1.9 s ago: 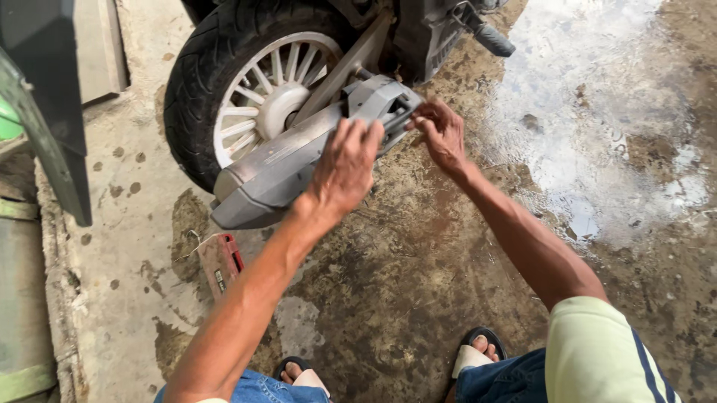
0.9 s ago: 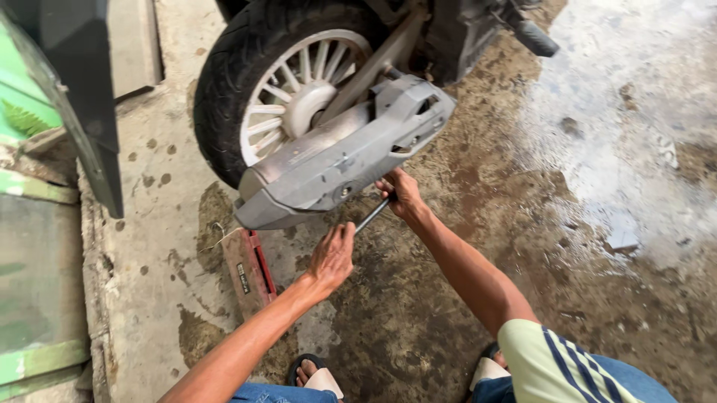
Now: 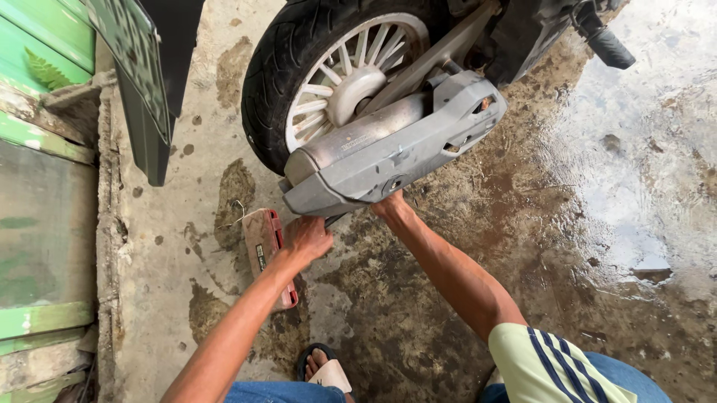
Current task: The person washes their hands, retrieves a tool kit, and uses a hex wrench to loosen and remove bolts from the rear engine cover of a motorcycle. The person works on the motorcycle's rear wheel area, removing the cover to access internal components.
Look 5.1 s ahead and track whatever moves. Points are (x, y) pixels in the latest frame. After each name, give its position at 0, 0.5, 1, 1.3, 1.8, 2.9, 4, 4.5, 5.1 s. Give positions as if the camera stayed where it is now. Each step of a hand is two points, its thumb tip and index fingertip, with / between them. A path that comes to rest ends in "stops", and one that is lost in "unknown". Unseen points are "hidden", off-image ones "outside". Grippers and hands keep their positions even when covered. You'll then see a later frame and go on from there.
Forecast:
black L-shaped wrench: (334, 219) (352, 222) (334, 227) (331, 225) (338, 220) (356, 229) (362, 225) (374, 226) hidden
left hand: (323, 234)/(317, 227) (330, 246)/(324, 239) (314, 248)/(300, 245) (314, 246)/(304, 236) (316, 243)/(306, 230) (357, 235)/(338, 253) (359, 236)/(343, 250) (382, 222)/(379, 228) (409, 210)/(402, 189)
right hand: (371, 159)/(364, 156) (383, 171)/(383, 172) (368, 174)/(365, 180) (366, 175)/(365, 179) (379, 178)/(375, 179) (394, 173)/(391, 178) (385, 171)/(383, 187) (372, 193)/(392, 173) (378, 191)/(382, 184)

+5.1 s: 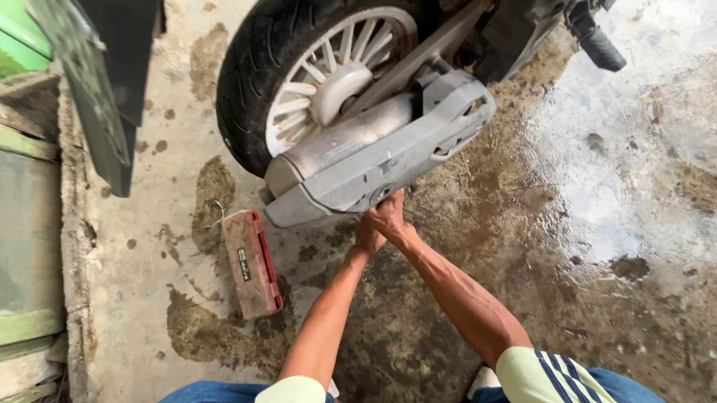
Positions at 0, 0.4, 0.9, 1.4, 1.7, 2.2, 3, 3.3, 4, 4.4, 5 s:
black L-shaped wrench: hidden hidden hidden hidden hidden (370, 237) (339, 227) (354, 212) (347, 226) (363, 227) (388, 229)
left hand: (397, 210)/(389, 188) (393, 210)/(386, 188) (395, 210)/(389, 190) (395, 208)/(387, 190) (355, 186)/(354, 176) (351, 170)/(350, 164) (350, 180)/(352, 175) (346, 208)/(346, 203) (328, 250)/(325, 250) (348, 166)/(350, 161) (339, 164)/(345, 157)
right hand: (365, 191)/(369, 184) (364, 189)/(371, 186) (362, 188)/(370, 191) (364, 192)/(371, 186) (362, 188)/(373, 183) (378, 186)/(381, 187) (379, 168)/(376, 180) (383, 165)/(378, 179) (364, 178)/(363, 185) (363, 186)/(367, 190) (391, 179)/(388, 182)

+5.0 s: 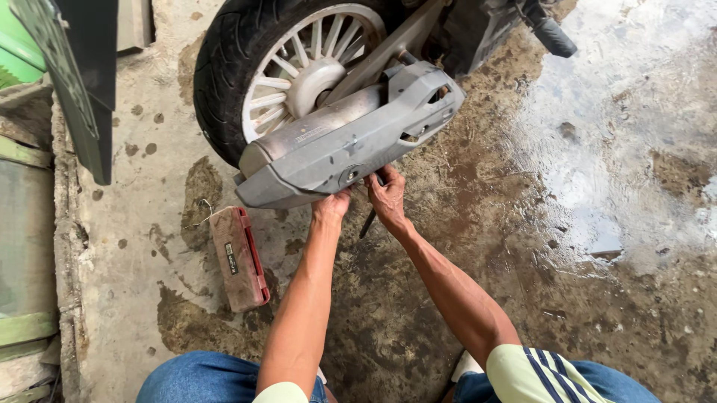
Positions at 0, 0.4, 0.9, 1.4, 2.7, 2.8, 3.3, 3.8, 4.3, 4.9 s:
black L-shaped wrench: (370, 219) (376, 219) (387, 205) (401, 192) (389, 194) (388, 189) (374, 184) hidden hidden hidden
left hand: (319, 157)/(325, 150) (326, 154)/(332, 147) (342, 151)/(357, 142) (368, 131)/(391, 115) (363, 121)/(379, 114) (362, 122)/(378, 115) (368, 177)/(365, 181) (352, 191)/(341, 189) (341, 192)/(342, 186) (346, 189)/(345, 185)
right hand: (371, 171)/(368, 173) (400, 160)/(396, 156) (409, 155)/(404, 151) (422, 147)/(415, 144) (412, 143)/(410, 147) (409, 140)/(407, 145) (403, 128)/(394, 125) (399, 129)/(389, 125) (402, 129)/(394, 125) (407, 129)/(399, 122)

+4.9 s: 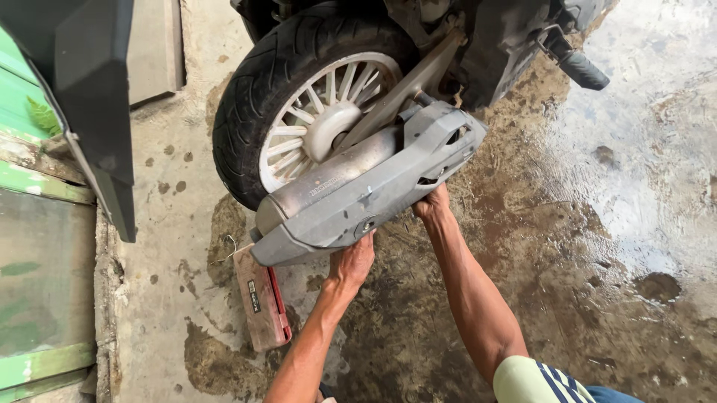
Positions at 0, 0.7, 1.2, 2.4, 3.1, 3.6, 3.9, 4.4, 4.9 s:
left hand: (367, 228)/(366, 224) (383, 236)/(376, 239) (398, 239)/(386, 233) (396, 237)/(405, 211) (411, 222)/(391, 205) (409, 226)/(390, 209) (414, 235)/(398, 215) (414, 239)/(418, 217) (404, 235)/(407, 218)
right hand: (428, 162)/(420, 156) (426, 158)/(419, 153) (430, 156)/(420, 153) (436, 159)/(425, 155) (438, 151)/(427, 144) (425, 160)/(422, 159) (428, 154)/(425, 151) (423, 176)/(435, 165) (427, 170)/(436, 163)

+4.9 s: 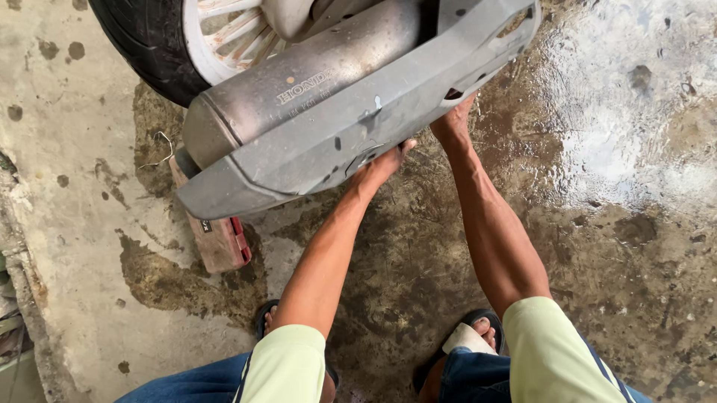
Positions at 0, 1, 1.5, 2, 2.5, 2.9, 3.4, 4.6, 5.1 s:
black L-shaped wrench: hidden (410, 131) (415, 125) (437, 156) (445, 161) (447, 134) (452, 191) (485, 136) (473, 135)
left hand: (385, 143)/(392, 124) (405, 149)/(401, 129) (407, 132)/(406, 126) (410, 125)/(408, 121) (428, 102)/(431, 107) (428, 97)/(438, 106) (386, 110)/(397, 115) (399, 112)/(407, 106) (393, 110)/(404, 103)
right hand: (436, 63)/(446, 55) (434, 57)/(441, 49) (438, 45)/(437, 41) (462, 85)/(455, 89) (434, 122)/(436, 99) (439, 121)/(439, 98) (461, 137)/(451, 128) (608, 117)/(590, 111) (579, 124)/(562, 120)

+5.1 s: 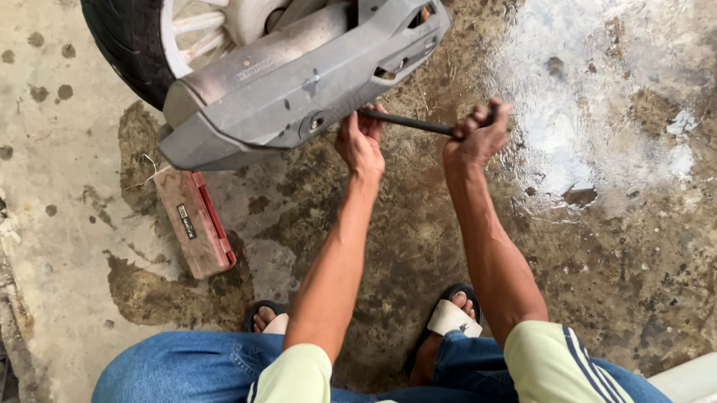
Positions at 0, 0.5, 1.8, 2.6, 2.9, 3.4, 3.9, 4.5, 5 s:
black L-shaped wrench: (420, 124) (437, 121) (432, 117) (427, 118) (417, 121) (419, 110) (420, 121) (411, 118) (410, 116)
left hand: (350, 110)/(359, 104) (374, 75)/(378, 72) (359, 60)/(367, 56) (356, 65)/(360, 60) (358, 65)/(360, 59) (386, 70)/(392, 65) (387, 69)/(391, 66) (378, 70)/(382, 73) (374, 72)/(378, 69)
right hand: (504, 103)/(490, 102) (474, 130)/(475, 109) (463, 127)/(464, 118) (455, 128)/(465, 118) (446, 134)/(435, 127) (438, 144)/(432, 118) (436, 130)/(428, 140) (424, 138)/(430, 146) (421, 128)/(418, 139)

